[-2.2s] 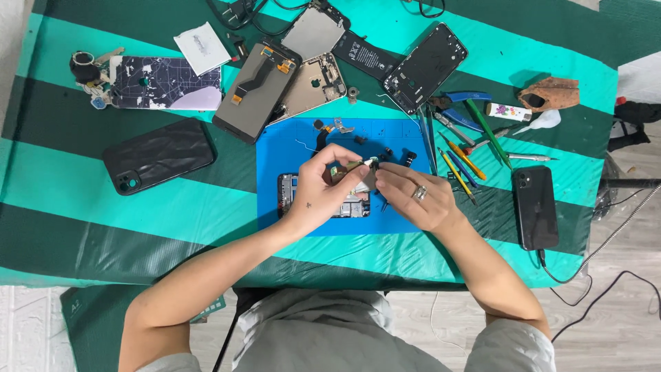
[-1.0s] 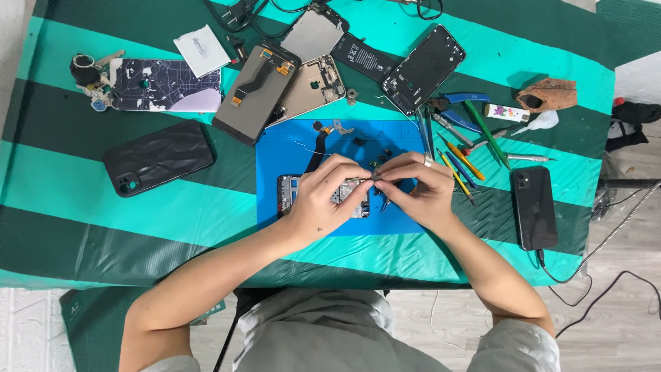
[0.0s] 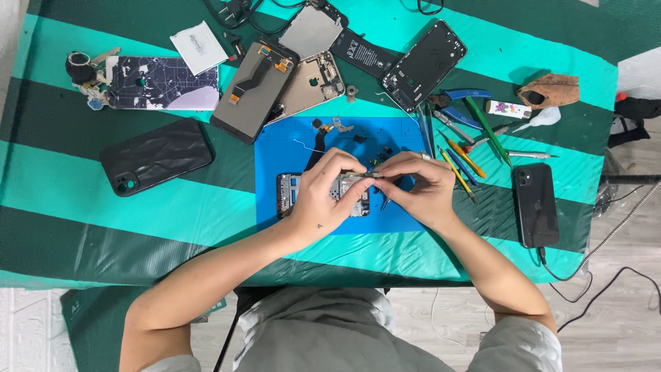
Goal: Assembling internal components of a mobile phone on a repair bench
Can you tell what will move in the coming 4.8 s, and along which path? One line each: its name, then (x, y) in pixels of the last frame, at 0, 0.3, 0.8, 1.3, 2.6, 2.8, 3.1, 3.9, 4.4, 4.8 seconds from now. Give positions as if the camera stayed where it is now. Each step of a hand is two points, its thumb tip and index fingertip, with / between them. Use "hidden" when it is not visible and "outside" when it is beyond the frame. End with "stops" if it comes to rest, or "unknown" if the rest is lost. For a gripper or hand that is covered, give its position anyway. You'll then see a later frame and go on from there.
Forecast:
green phone motherboard: (357, 176) (358, 178) (354, 171) (357, 171) (366, 172) (366, 173) (367, 174) (374, 165) (379, 161) (331, 126)
left hand: (369, 177)/(365, 173) (368, 179)/(365, 178) (361, 170)/(357, 169) (366, 173)/(361, 171) (371, 178)/(373, 178) (369, 179)/(375, 180) (369, 180)/(378, 183) (375, 178)/(365, 150) (368, 172)/(358, 174) (316, 137)/(309, 137)
right hand: (372, 182)/(380, 173) (371, 183)/(375, 177) (376, 178)/(378, 167) (374, 178)/(381, 172) (385, 178)/(383, 181) (380, 179)/(382, 182) (382, 179)/(386, 184) (396, 166)/(396, 167) (400, 158)/(401, 157) (407, 140)/(401, 139)

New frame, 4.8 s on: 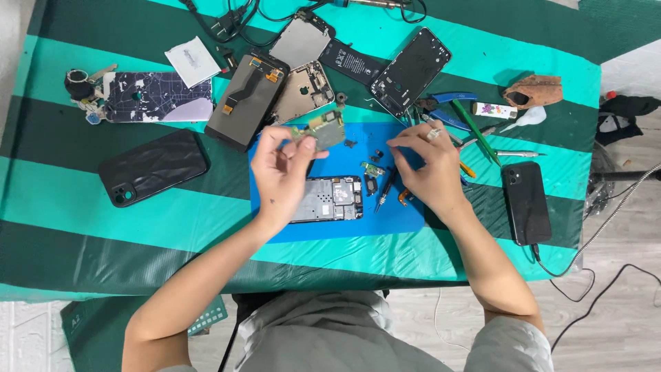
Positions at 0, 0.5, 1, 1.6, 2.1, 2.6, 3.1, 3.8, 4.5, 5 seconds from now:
green phone motherboard: (321, 132) (315, 136) (322, 143) (343, 159) (351, 166) (352, 168) (353, 169) (353, 167) (353, 170) (354, 172)
tiny black camera module: hidden (391, 169) (394, 163) (396, 160) (395, 164) (387, 174) (383, 174) (368, 178) hidden hidden
left hand: (307, 143)/(300, 143) (297, 131)/(298, 130) (307, 135)/(306, 134) (346, 165)/(336, 143) (354, 171)/(352, 146) (355, 174)/(354, 147) (356, 174)/(355, 147) (354, 174)/(355, 166) (353, 175)/(358, 165) (359, 177)/(360, 167)
right hand: (396, 143)/(390, 142) (391, 169)/(396, 166) (390, 162)/(392, 163) (400, 164)/(398, 153) (397, 166)/(397, 160) (387, 175)/(389, 166) (386, 178)/(388, 170) (372, 181)/(373, 171) (370, 177)/(373, 148) (368, 175)/(376, 149)

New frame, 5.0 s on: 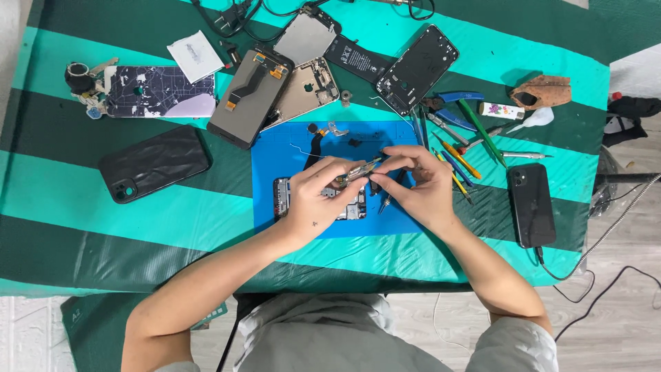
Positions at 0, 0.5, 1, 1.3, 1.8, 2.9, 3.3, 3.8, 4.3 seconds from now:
green phone motherboard: (358, 172) (359, 176) (360, 178) (358, 179) (362, 175) (369, 163) (376, 163) (403, 154) (407, 160)
left hand: (364, 177)/(366, 166) (360, 177)/(365, 160) (367, 178)/(374, 171) (364, 180)/(371, 175) (363, 180)/(370, 166) (363, 175)/(357, 166) (371, 182)/(371, 165) (337, 222)/(354, 162) (340, 180)/(346, 148)
right hand: (372, 174)/(381, 149) (370, 180)/(381, 153) (372, 186)/(380, 159) (370, 188)/(379, 167) (374, 180)/(385, 159) (363, 180)/(387, 137) (376, 171)/(385, 143) (382, 169)/(407, 131) (385, 180)/(414, 140)

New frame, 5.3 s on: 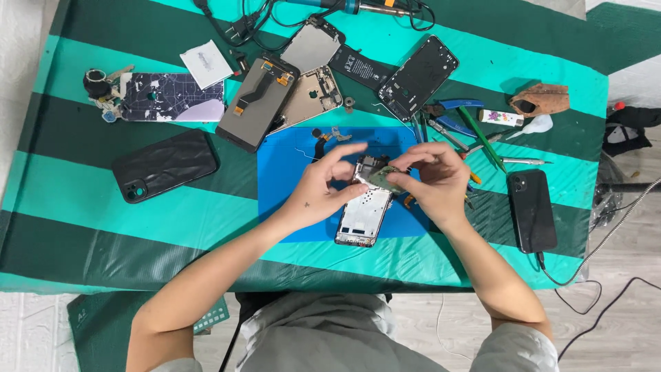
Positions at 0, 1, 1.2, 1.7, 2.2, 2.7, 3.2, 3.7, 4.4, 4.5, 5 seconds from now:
green phone motherboard: (384, 177) (369, 159) (371, 161) (375, 162) (371, 162) (369, 164) (370, 161) (372, 160) (372, 162) (373, 161) (378, 171)
phone midframe with silver plate: (366, 204) (364, 193) (364, 191) (364, 191) (364, 193) (364, 193) (367, 188) (367, 187) (365, 191) (366, 189) (366, 196)
left hand: (366, 189)/(369, 150) (353, 166)/(352, 164) (354, 169)/(353, 165) (361, 181)/(356, 159) (358, 174)/(357, 140) (356, 175)/(358, 143) (350, 170)/(351, 139) (357, 175)/(354, 135) (356, 176)/(355, 138) (358, 177)/(355, 139) (357, 178)/(362, 153)
right hand: (388, 176)/(408, 152) (375, 173)/(388, 157) (371, 173)/(383, 158) (382, 173)/(383, 168) (376, 175)/(375, 169) (375, 180)/(374, 171) (390, 173)/(398, 139) (392, 170)/(396, 159) (387, 174)/(389, 159) (388, 172)/(392, 162) (387, 178)/(386, 157)

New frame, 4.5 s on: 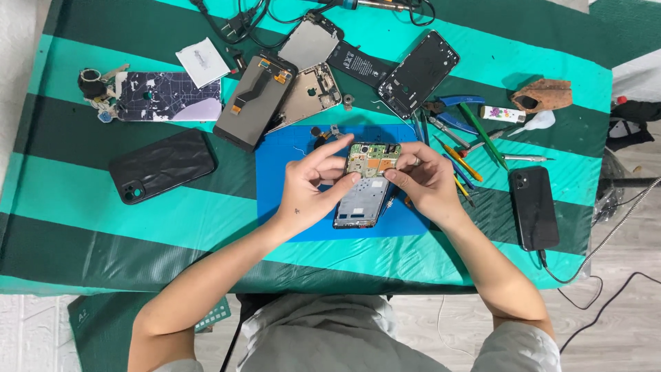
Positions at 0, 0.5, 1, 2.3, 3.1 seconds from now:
green phone motherboard: (373, 159) (378, 169) (379, 178) (373, 162) (346, 153)
phone midframe with silver plate: (366, 188) (366, 195) (367, 200) (361, 187) (330, 176)
left hand: (357, 176)/(354, 137) (356, 177)/(361, 151) (359, 183)/(365, 166) (353, 172)/(355, 149) (328, 156)/(334, 132)
right hand: (388, 170)/(393, 159) (387, 176)/(386, 155) (385, 184)/(387, 166) (377, 175)/(386, 178) (434, 142)/(398, 131)

